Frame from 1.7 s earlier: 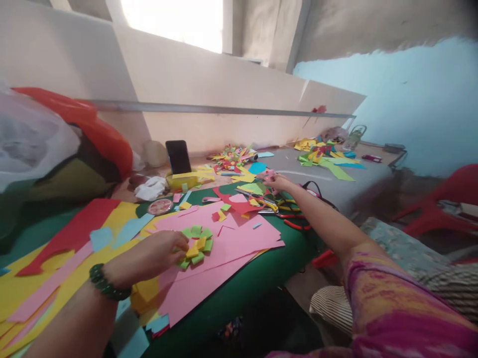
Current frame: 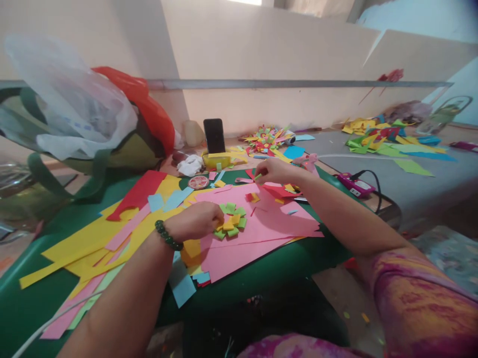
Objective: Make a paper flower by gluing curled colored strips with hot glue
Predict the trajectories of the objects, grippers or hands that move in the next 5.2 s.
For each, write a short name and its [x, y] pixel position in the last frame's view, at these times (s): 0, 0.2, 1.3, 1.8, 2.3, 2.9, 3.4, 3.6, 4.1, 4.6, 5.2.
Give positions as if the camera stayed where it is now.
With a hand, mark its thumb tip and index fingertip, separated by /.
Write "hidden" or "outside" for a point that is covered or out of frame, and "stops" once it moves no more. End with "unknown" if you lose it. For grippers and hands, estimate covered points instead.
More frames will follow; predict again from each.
yellow paper loop: [255, 197] [255, 197] [253, 172] [216, 172] [203, 167] [204, 166] [223, 187] [225, 207] [230, 213] stops
left hand: [221, 223]/[217, 236] [220, 223]/[220, 233] [226, 186]/[227, 187] [222, 186]/[218, 186] [205, 171]/[197, 172] [208, 171]/[199, 172] [227, 197]/[224, 197] [223, 215]/[223, 219] [216, 220]/[223, 221] [217, 224]/[229, 223] [209, 223]/[228, 224]
right hand: [259, 182]/[258, 182] [261, 173]/[260, 175] [251, 165]/[249, 166] [211, 180]/[211, 170] [264, 149]/[269, 156] [263, 131]/[262, 118] [224, 187]/[224, 180] [228, 200]/[229, 194] [229, 208]/[229, 210] [232, 209]/[229, 211] [229, 205]/[232, 213]

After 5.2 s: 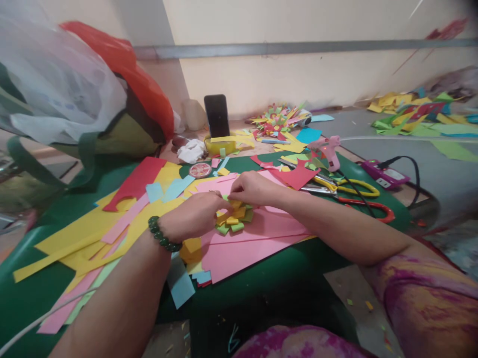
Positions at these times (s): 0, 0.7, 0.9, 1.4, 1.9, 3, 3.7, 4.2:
left hand: [211, 215]/[231, 216] [209, 214]/[233, 217] [208, 214]/[232, 217] [212, 215]/[231, 219] [214, 213]/[231, 214] [199, 192]/[210, 192] [194, 196]/[215, 199] [212, 213]/[221, 221]
right hand: [233, 196]/[236, 204] [234, 185]/[239, 189] [237, 193]/[245, 199] [238, 191]/[242, 195] [236, 194]/[243, 198] [241, 172]/[245, 178] [309, 127]/[297, 130] [333, 170]/[343, 185]

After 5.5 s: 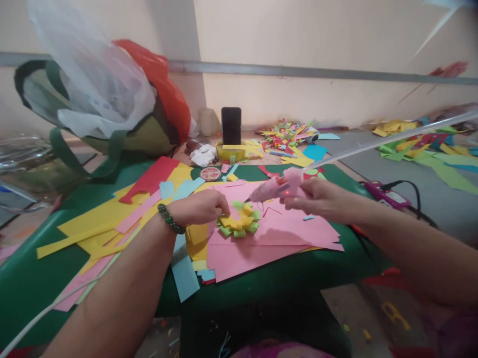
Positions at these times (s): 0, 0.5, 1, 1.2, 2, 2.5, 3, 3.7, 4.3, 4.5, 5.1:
pink hot glue gun: [278, 187] [260, 200] [259, 200] [262, 199] [256, 201] [262, 200] [255, 199] [254, 195] [253, 193] [299, 149] [354, 160]
right hand: [277, 204]/[288, 209] [259, 212]/[276, 213] [262, 212]/[277, 214] [261, 210]/[278, 213] [257, 211]/[277, 213] [262, 211]/[282, 213] [258, 210]/[278, 214] [254, 206]/[268, 208] [253, 202]/[268, 206] [287, 163]/[300, 178] [340, 165]/[349, 180]

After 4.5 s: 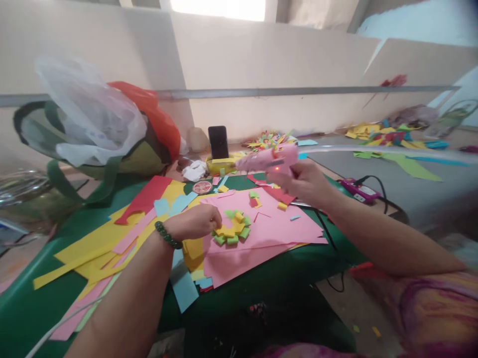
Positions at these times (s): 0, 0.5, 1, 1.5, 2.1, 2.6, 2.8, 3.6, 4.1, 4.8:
pink hot glue gun: [272, 160] [324, 163] [328, 176] [327, 182] stops
yellow paper loop: [282, 207] [282, 207] [282, 207] [281, 196] [229, 216] [232, 215] [232, 215] [233, 217] [232, 216] hidden
left hand: [211, 226]/[219, 235] [212, 224]/[220, 232] [212, 223]/[220, 232] [213, 223]/[219, 231] [216, 226]/[223, 233] [214, 225]/[229, 226] [213, 225]/[229, 226] [212, 225]/[230, 226] [213, 225]/[229, 229] [215, 220]/[225, 216]
right hand: [264, 173]/[278, 184] [316, 169]/[326, 181] [312, 187]/[321, 191] [285, 195]/[280, 194] [229, 214]/[228, 211] [232, 210]/[228, 211] [231, 211]/[228, 211] [233, 213]/[228, 216] [241, 203]/[230, 212] [233, 208]/[228, 213]

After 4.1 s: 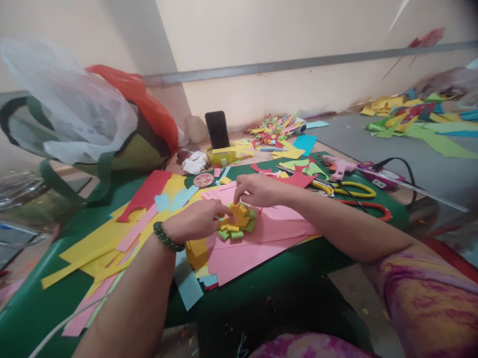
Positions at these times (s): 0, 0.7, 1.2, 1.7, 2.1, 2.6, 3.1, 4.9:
green and yellow paper flower: [235, 223] [235, 223] [235, 223] [231, 187] [228, 173] [224, 174] [198, 165] [223, 167]
left hand: [215, 220]/[233, 222] [216, 215]/[228, 210] [224, 214]/[226, 211] [217, 185]/[210, 183] [225, 184]/[218, 171] [225, 184]/[222, 180] [203, 174]/[197, 166] [220, 180]/[212, 169]
right hand: [244, 195]/[233, 205] [235, 201]/[231, 205] [231, 202]/[222, 197] unknown

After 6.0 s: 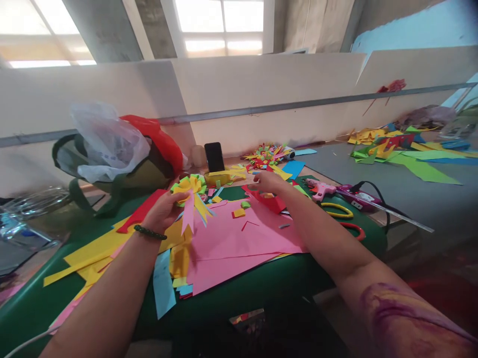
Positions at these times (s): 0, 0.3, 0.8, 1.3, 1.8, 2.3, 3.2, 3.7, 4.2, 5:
pink hot glue gun: [322, 189] [322, 189] [322, 189] [322, 189] [322, 189] [322, 189] [322, 189] [321, 186] [322, 159] [239, 199]
green and yellow paper flower: [190, 189] [167, 180] [163, 179] [169, 180] [184, 184] [206, 198] [206, 194] [206, 195] [206, 197] [209, 199]
left hand: [192, 194]/[187, 187] [170, 185]/[166, 179] [168, 186]/[164, 179] [171, 186]/[168, 180] [189, 193]/[186, 186] [210, 205]/[207, 199] [209, 201]/[206, 197] [209, 201]/[206, 196] [210, 203]/[206, 200] [211, 205]/[207, 200]
right hand: [251, 189]/[253, 186] [259, 187]/[254, 184] [228, 190]/[215, 186] [221, 184]/[221, 186] [211, 174]/[213, 176] [243, 213]/[245, 205] [312, 176]/[314, 175] [315, 187]/[319, 196] [303, 181]/[305, 179] [231, 213]/[226, 204]

